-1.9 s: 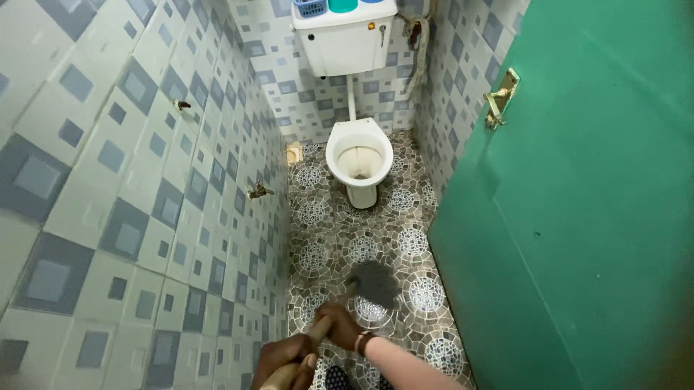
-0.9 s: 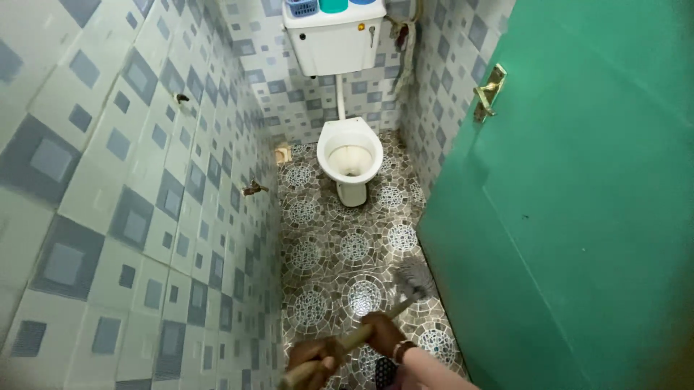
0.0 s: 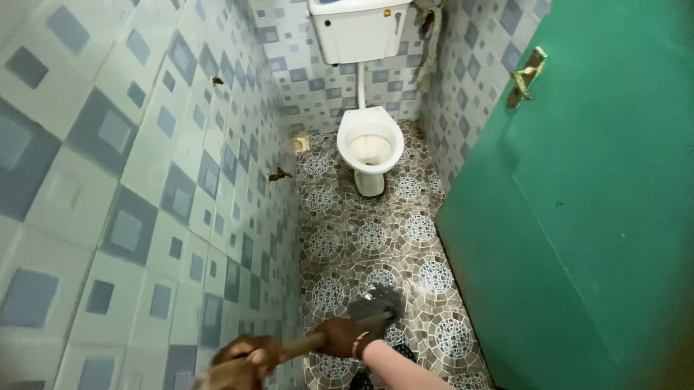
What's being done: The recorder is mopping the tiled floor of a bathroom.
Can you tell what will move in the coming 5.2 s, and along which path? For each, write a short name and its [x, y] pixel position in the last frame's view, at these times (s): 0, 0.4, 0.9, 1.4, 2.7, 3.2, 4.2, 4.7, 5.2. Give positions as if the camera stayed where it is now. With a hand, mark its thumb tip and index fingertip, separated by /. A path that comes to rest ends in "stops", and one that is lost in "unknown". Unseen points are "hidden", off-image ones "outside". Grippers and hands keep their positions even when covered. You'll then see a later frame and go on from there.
grey string mop with wooden handle: [361, 326] [400, 342] [341, 346] [381, 365] outside outside outside outside outside
left hand: [280, 379]/[287, 379] [341, 353]/[357, 354] [275, 381]/outside outside/[274, 386] outside outside outside outside outside
right hand: [311, 348]/[320, 348] [394, 341]/[397, 339] [301, 370]/[308, 366] [331, 386]/[342, 384] outside [406, 380]/[413, 381] outside outside outside

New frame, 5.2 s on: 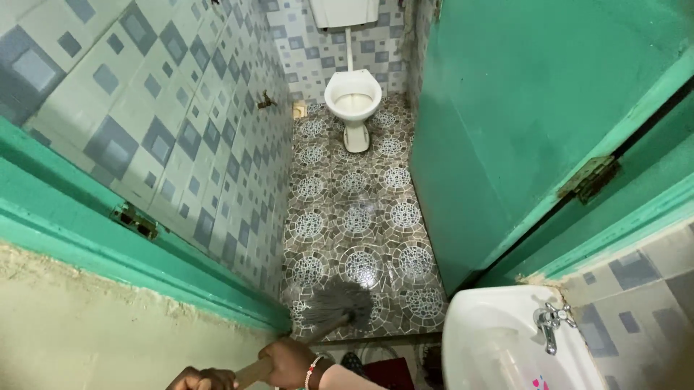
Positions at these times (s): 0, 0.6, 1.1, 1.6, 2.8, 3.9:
grey string mop with wooden handle: [318, 335] [360, 331] [263, 342] [338, 334] [301, 185] [322, 194]
left hand: [202, 383]/outside [265, 366]/[277, 369] unknown
right hand: [258, 378]/[261, 369] [315, 360]/[321, 354] outside [285, 363]/[287, 350] [293, 214]/[293, 212] [299, 218]/[304, 214]

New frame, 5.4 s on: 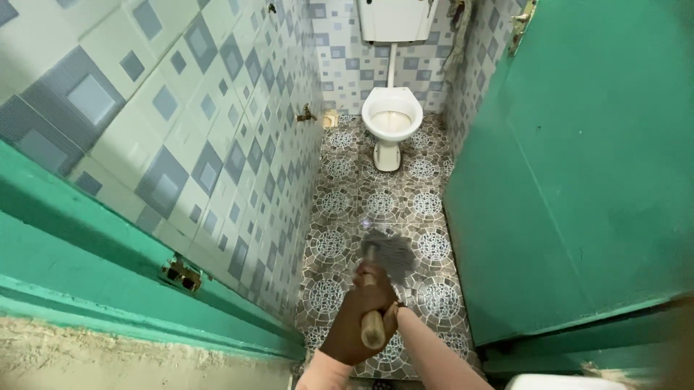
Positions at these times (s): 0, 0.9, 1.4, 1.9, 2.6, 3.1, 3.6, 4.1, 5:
grey string mop with wooden handle: [371, 268] [374, 282] [416, 276] [360, 290] [387, 302] [318, 315] [357, 327] [423, 331] [432, 229]
left hand: [397, 312]/[396, 311] [346, 276]/[339, 275] [415, 290]/[418, 292] [298, 334]/[294, 352] [350, 341]/[339, 357] [311, 351]/[306, 364] [289, 364]/outside [391, 360]/[385, 371] [438, 267]/[444, 271]
right hand: [351, 282]/[356, 278] [363, 283]/[367, 288] [373, 279]/[372, 276] [318, 321]/[322, 316] [353, 314]/[357, 314] [289, 349]/[295, 342] [314, 353]/[321, 351] [380, 337]/[385, 337] [414, 251]/[416, 250]

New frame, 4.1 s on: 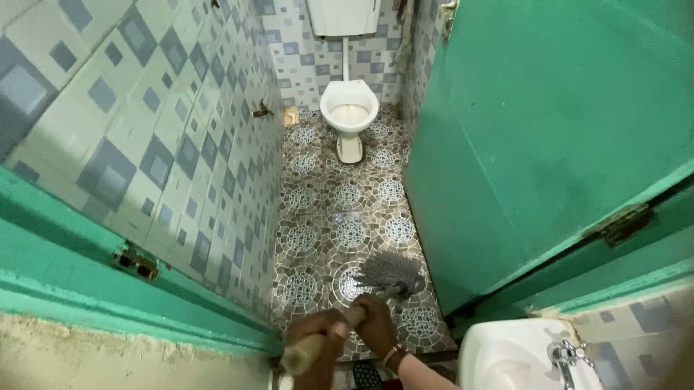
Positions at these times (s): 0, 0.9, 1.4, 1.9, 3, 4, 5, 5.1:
grey string mop with wooden handle: [380, 300] [388, 208] [340, 186] [301, 202] [278, 278] [289, 336] [361, 358] [353, 365]
left hand: [343, 324]/[339, 335] [393, 241]/[399, 246] [370, 212]/[373, 213] [281, 212]/[281, 221] [258, 308]/[256, 305] outside [331, 351]/[327, 368] [330, 364]/[324, 387]
right hand: [345, 314]/[349, 314] [373, 231]/[375, 230] [335, 211]/[335, 206] [273, 235]/[275, 230] [252, 320]/[256, 314] [241, 373]/[259, 372] [351, 356]/[356, 351] [345, 358]/[350, 354]

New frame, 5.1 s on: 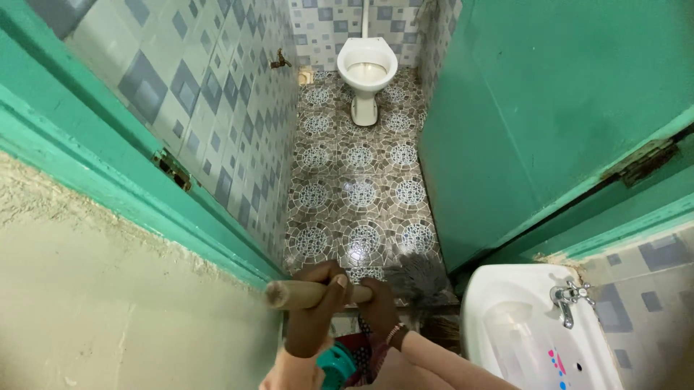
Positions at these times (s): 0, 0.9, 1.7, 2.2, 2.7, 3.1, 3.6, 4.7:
grey string mop with wooden handle: [363, 294] [220, 373] [343, 288] [376, 200] [397, 138] [400, 73] outside [403, 3]
left hand: [345, 279]/[339, 298] outside [302, 234]/[297, 242] [382, 125]/[372, 135] [416, 32]/[405, 49] outside outside outside
right hand: [354, 295]/[358, 292] [231, 358]/[232, 342] [347, 298]/[351, 296] [369, 226]/[373, 227] [386, 178]/[392, 181] [388, 120]/[393, 124] [384, 36]/[390, 31] [407, 29]/[407, 33]

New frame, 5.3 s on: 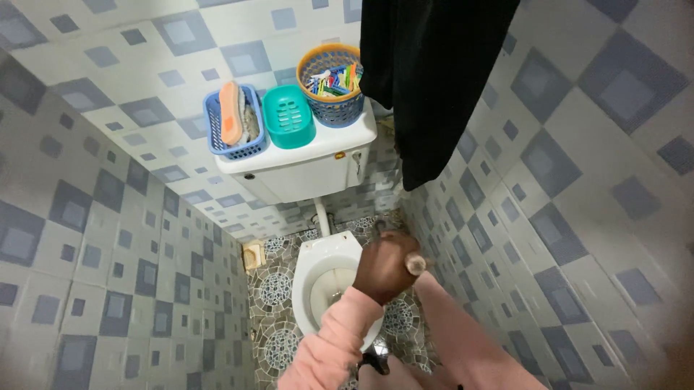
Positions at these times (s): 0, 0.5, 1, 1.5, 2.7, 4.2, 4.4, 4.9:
grey string mop with wooden handle: [399, 247] [374, 231] [382, 228] [344, 233] [368, 258] [360, 263] [363, 283] [366, 285]
left hand: [421, 262]/[415, 257] [383, 204]/[378, 209] [397, 206]/[385, 215] [353, 209]/[345, 224] [381, 271]/[371, 276] [364, 254]/[356, 264] [362, 244]/[351, 260] [364, 255]/[357, 269]
right hand: [377, 243]/[383, 238] [358, 242]/[363, 236] [374, 222]/[372, 222] [339, 236]/[340, 233] [355, 260]/[361, 247] [362, 273]/[369, 261] [356, 286]/[361, 281] [364, 289]/[370, 289]

